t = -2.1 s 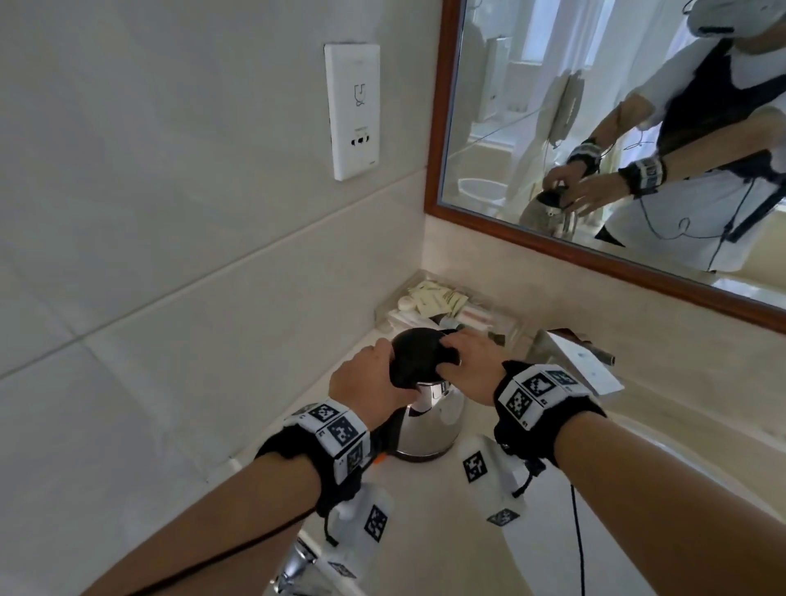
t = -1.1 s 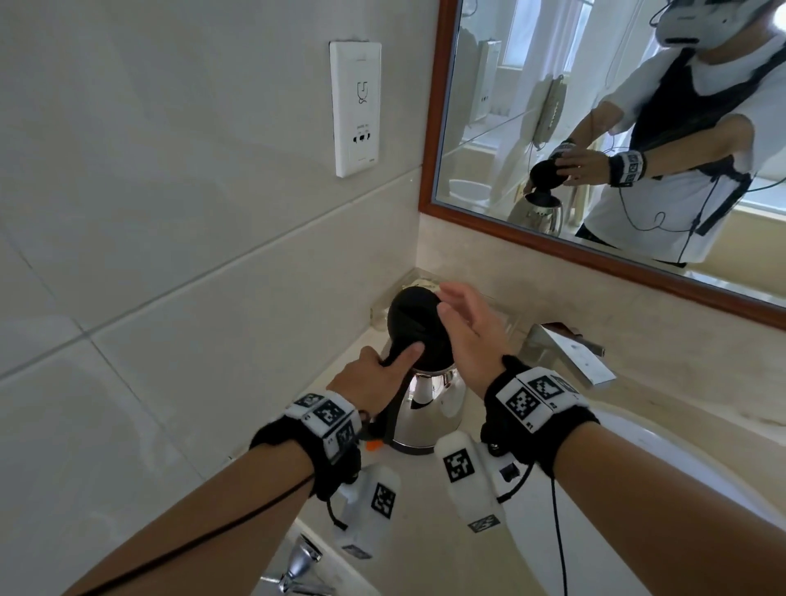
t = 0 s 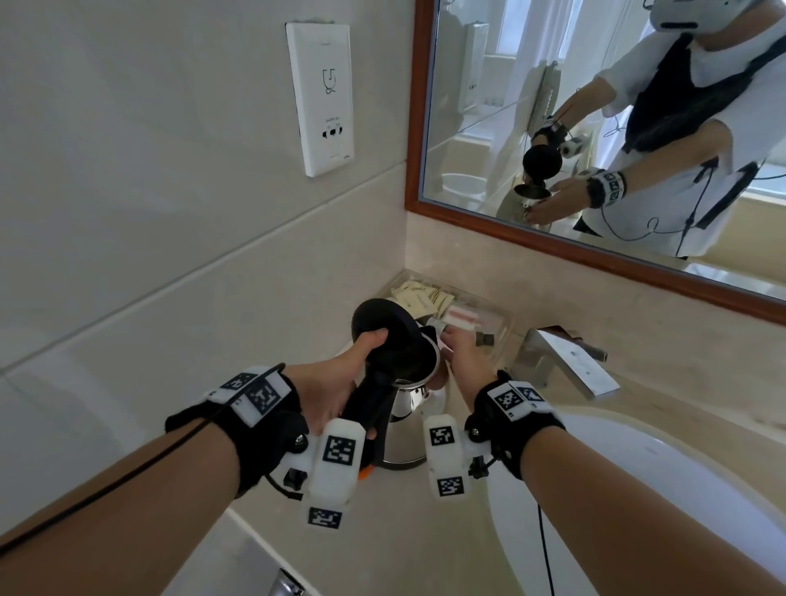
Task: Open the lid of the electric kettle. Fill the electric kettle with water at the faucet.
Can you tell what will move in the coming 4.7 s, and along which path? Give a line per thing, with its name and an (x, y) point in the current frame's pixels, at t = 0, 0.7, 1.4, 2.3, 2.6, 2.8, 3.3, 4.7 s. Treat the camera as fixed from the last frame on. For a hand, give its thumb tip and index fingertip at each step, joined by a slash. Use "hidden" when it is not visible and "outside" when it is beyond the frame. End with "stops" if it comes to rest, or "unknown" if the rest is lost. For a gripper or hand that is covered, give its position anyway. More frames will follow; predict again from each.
stainless steel electric kettle with black lid: (403, 403) (409, 420) (420, 431) (420, 437) (419, 432) (416, 433) (450, 452) (606, 469)
left hand: (390, 333)/(379, 420) (390, 320)/(391, 355) (436, 422)/(379, 361) (416, 386)/(386, 390) (422, 378)/(379, 386) (426, 379)/(378, 390) (449, 381)/(410, 394) (577, 418)/(545, 423)
right hand: (444, 334)/(428, 336) (459, 346)/(442, 369) (454, 365)/(451, 349) (473, 356)/(486, 334) (451, 364)/(459, 366) (452, 363)/(459, 371) (498, 377)/(495, 393) (593, 357)/(586, 350)

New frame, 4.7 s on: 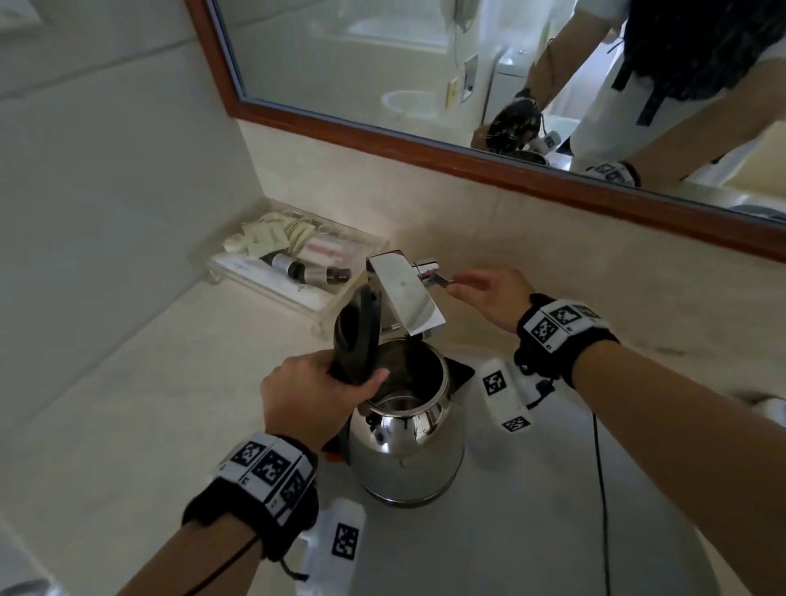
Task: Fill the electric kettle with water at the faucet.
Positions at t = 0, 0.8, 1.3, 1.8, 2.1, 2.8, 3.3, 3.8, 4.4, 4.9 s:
stainless steel electric kettle with black lid: (407, 424) (427, 402) (431, 398) (431, 395) (425, 398) (427, 395) stops
left hand: (384, 365)/(354, 373) (404, 346)/(374, 358) (407, 338)/(377, 349) (410, 331)/(384, 341) (409, 330)/(380, 343) (411, 329)/(380, 344) stops
right hand: (444, 286)/(449, 278) (447, 278)/(444, 276) (487, 244)/(455, 265) (493, 273)/(467, 277) (487, 275)/(464, 276) (486, 266)/(465, 271) stops

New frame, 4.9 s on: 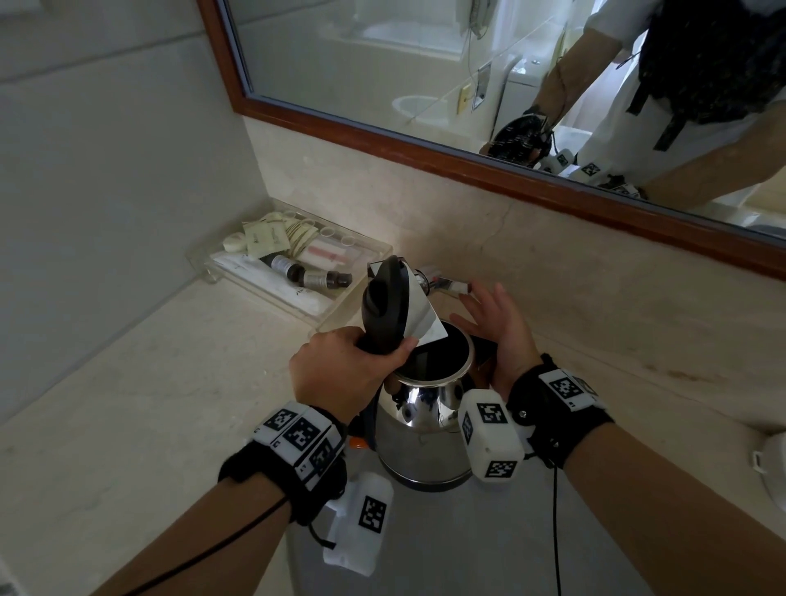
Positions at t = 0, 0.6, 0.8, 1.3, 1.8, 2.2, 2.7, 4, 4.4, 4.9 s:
left hand: (415, 337)/(380, 353) (414, 337)/(382, 354) (411, 336)/(379, 354) (410, 335)/(380, 354) (413, 337)/(381, 357) (411, 333)/(380, 352) (408, 338)/(379, 348) (410, 336)/(381, 347) (409, 331)/(380, 345) (400, 327)/(375, 344)
right hand: (493, 281)/(466, 278) (489, 279)/(466, 279) (486, 283)/(467, 285) (486, 275)/(464, 273) (490, 282)/(472, 279) (482, 281)/(463, 280) (485, 285)/(461, 291) (490, 285)/(456, 310) (500, 295)/(458, 318) (491, 288)/(451, 312)

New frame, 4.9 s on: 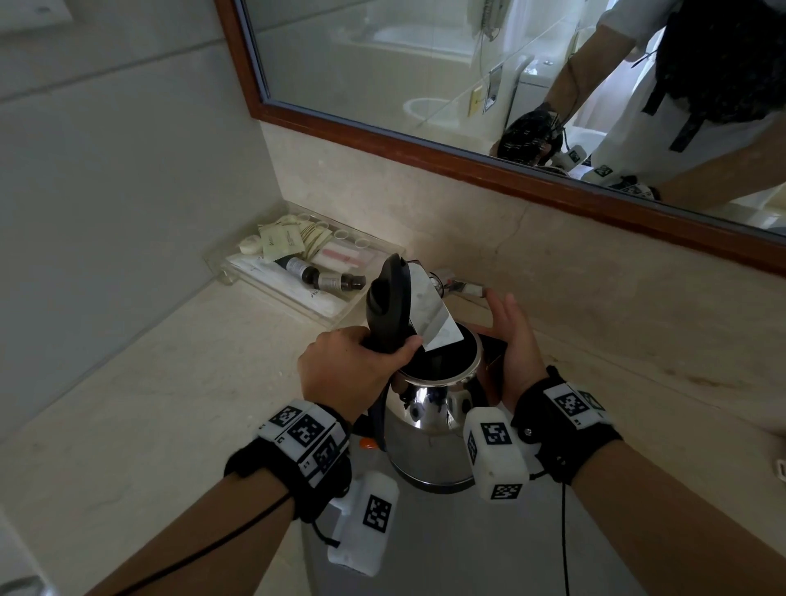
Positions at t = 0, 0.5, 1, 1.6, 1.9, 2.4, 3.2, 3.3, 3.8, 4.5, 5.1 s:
left hand: (416, 330)/(390, 346) (417, 332)/(390, 350) (419, 334)/(392, 332) (425, 337)/(369, 288) (423, 339)/(371, 288) (422, 337)/(369, 290) (425, 339)/(372, 294) stops

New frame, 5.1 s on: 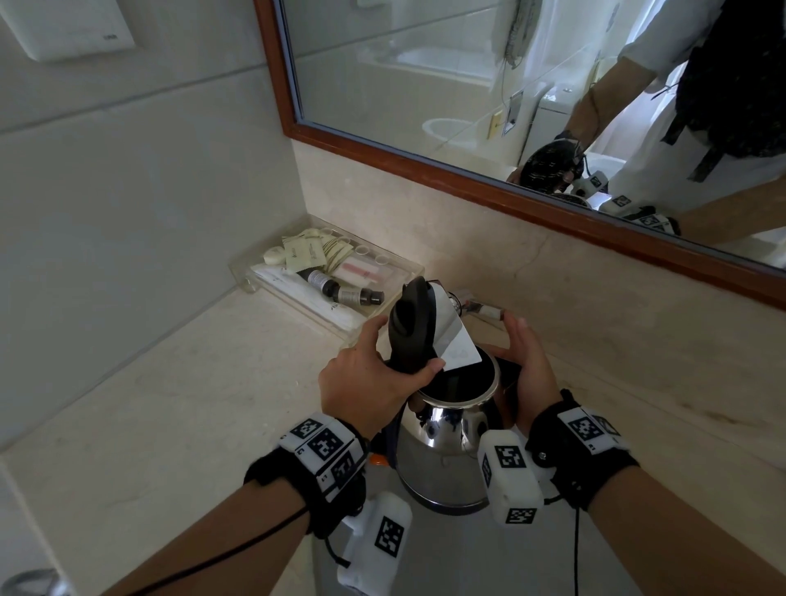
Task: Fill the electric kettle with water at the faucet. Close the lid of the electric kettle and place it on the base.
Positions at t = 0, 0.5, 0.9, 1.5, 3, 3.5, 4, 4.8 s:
stainless steel electric kettle with black lid: (450, 429) (450, 428) (449, 428) (454, 429) outside hidden hidden hidden
chrome faucet lever: (488, 312) (488, 312) (487, 311) (478, 315) (471, 319) stops
left hand: (445, 359)/(394, 316) (444, 359)/(394, 316) (443, 359)/(395, 315) (449, 360)/(402, 315) outside/(540, 551) unknown
right hand: (515, 316)/(479, 336) (509, 310)/(463, 336) (512, 311)/(467, 335) (520, 318)/(480, 326) outside unknown

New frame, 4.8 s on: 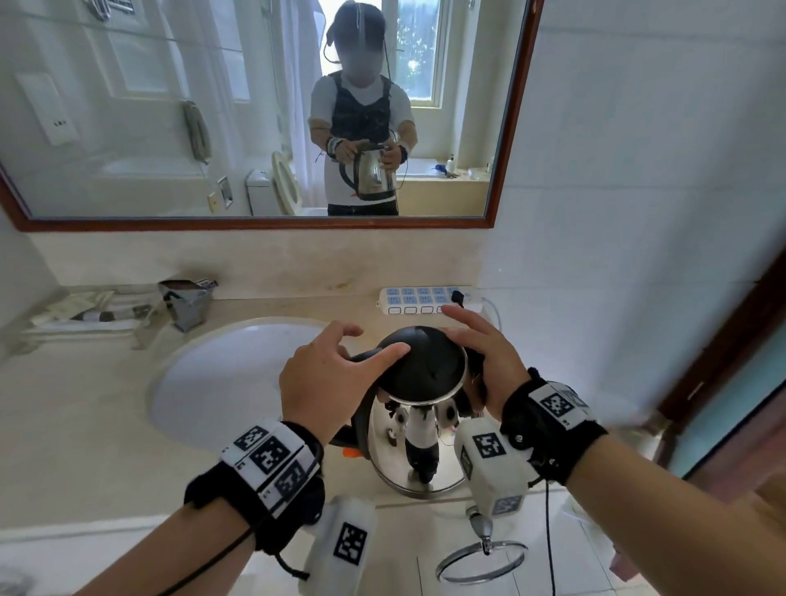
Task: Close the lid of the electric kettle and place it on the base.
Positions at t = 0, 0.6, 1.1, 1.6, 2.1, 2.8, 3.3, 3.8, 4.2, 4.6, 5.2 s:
stainless steel electric kettle with black lid: (420, 414) (437, 405) (476, 383) (469, 372) (441, 368) (440, 369) (440, 371) (444, 370) stops
left hand: (404, 340)/(367, 328) (419, 331)/(379, 327) (460, 327)/(411, 328) (458, 322)/(411, 325) (426, 317)/(382, 319) (425, 320)/(380, 329) (431, 322)/(380, 331) (455, 351)/(417, 316) (455, 341)/(417, 321) (427, 334)/(426, 329) (432, 343)/(408, 335)
right hand: (442, 327)/(434, 308) (452, 326)/(438, 304) (464, 319)/(447, 311) (458, 316)/(447, 311) (431, 311)/(421, 308) (424, 311)/(415, 305) (434, 316)/(432, 320) (438, 317)/(426, 305) (437, 322)/(424, 309) (445, 345)/(442, 316) (444, 352)/(441, 318)

